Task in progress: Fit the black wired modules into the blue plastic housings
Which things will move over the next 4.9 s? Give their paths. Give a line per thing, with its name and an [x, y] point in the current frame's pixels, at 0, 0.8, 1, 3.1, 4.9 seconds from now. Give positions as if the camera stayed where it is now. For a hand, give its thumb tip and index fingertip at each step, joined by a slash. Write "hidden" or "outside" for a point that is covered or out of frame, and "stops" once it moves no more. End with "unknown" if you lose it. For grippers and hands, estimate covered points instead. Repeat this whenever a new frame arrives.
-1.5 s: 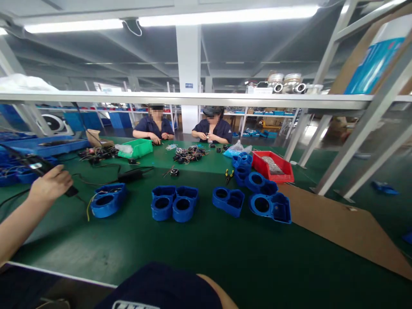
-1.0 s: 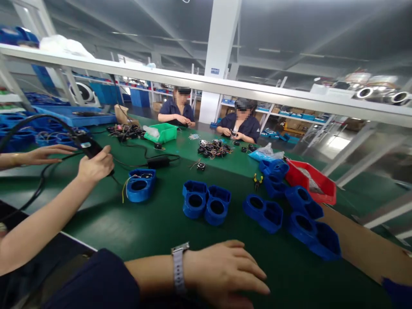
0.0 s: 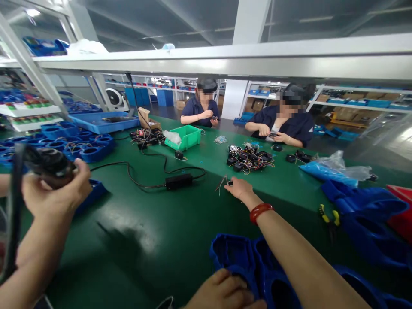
blue plastic housing: [233, 266] [235, 282] [237, 282] [151, 213] [151, 213]
blue plastic housing: [276, 279] [276, 279] [276, 279] [245, 253] hidden
black wired module: [229, 183] [240, 251] [239, 250] [157, 198] [157, 198]
left hand: outside/[260, 295] [228, 290]/[237, 287] [228, 288]/[240, 283] [237, 281]/[254, 281] unknown
right hand: [226, 186]/[231, 183] [244, 261]/[236, 244] [246, 261]/[235, 244] [269, 185]/[274, 182] unknown

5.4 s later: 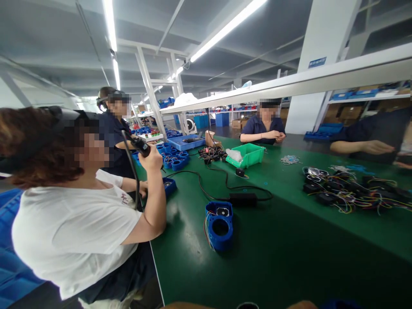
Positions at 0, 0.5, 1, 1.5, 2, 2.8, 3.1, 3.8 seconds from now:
blue plastic housing: [341, 305] outside outside outside [282, 294] [235, 225] stops
black wired module: hidden outside outside outside [298, 284] [240, 214] stops
black wired module: hidden hidden hidden hidden hidden [344, 248] outside outside
left hand: [288, 295]/[290, 286] outside outside unknown

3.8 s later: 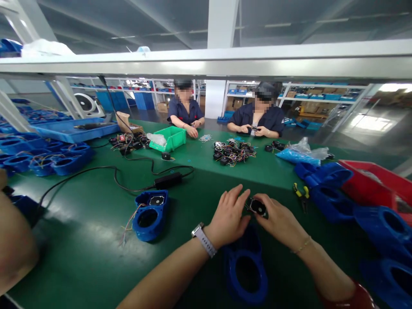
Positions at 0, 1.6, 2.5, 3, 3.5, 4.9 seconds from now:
blue plastic housing: [245, 264] [250, 264] [163, 232] [167, 213] stops
blue plastic housing: [389, 283] hidden hidden [243, 240] [252, 235] hidden
black wired module: [257, 207] [250, 239] [171, 215] [172, 200] stops
left hand: [247, 218]/[250, 194] [260, 286]/[255, 247] [171, 257]/[178, 216] [205, 255]/[211, 219] [248, 256]/[252, 248] unknown
right hand: [258, 213]/[254, 202] [249, 264]/[238, 243] unknown

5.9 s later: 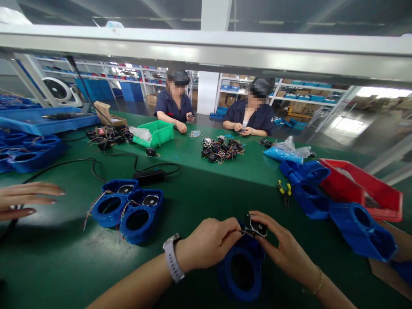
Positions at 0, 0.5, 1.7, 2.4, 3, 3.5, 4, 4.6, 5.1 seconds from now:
blue plastic housing: [241, 268] [239, 257] [256, 273] [166, 230] stops
blue plastic housing: [362, 229] [362, 229] [362, 229] [266, 250] [262, 263] [271, 283] [273, 290] [273, 296] [281, 299]
black wired module: [257, 227] [250, 233] [263, 252] [173, 216] [171, 213] stops
black wired module: hidden hidden hidden [226, 213] [229, 209] [235, 211] [291, 271] [294, 277] [291, 280]
left hand: [240, 234]/[237, 241] [233, 265]/[235, 262] outside/[257, 256] [175, 247]/[175, 214] [248, 304]/[257, 277] [227, 218]/[231, 193] [265, 286]/[264, 290] [264, 294]/[267, 292] outside/[281, 291]
right hand: [258, 234]/[250, 218] [254, 251]/[246, 236] [308, 234]/[304, 221] [267, 278]/[249, 262] [216, 211]/[224, 206] [243, 217]/[230, 202] [289, 279]/[278, 257] [296, 286]/[281, 264] [289, 297]/[279, 274]

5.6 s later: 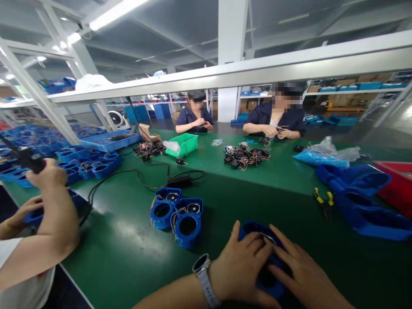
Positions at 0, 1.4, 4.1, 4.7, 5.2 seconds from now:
blue plastic housing: [264, 257] [189, 208] stops
blue plastic housing: hidden outside [274, 247] [239, 231] [228, 226]
blue plastic housing: [368, 216] [368, 216] hidden [323, 255] [323, 255]
black wired module: [265, 240] [193, 199] stops
left hand: [287, 304]/[276, 243] [265, 289]/[282, 265] [280, 282]/[287, 279] unknown
right hand: [271, 266]/[264, 242] outside unknown

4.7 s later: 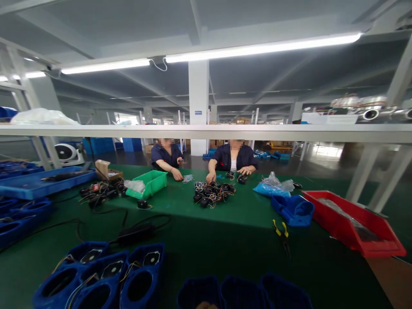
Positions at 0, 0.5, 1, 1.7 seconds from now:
blue plastic housing: [206, 297] [199, 291] [214, 306] outside
blue plastic housing: [298, 211] [296, 212] [324, 259] outside

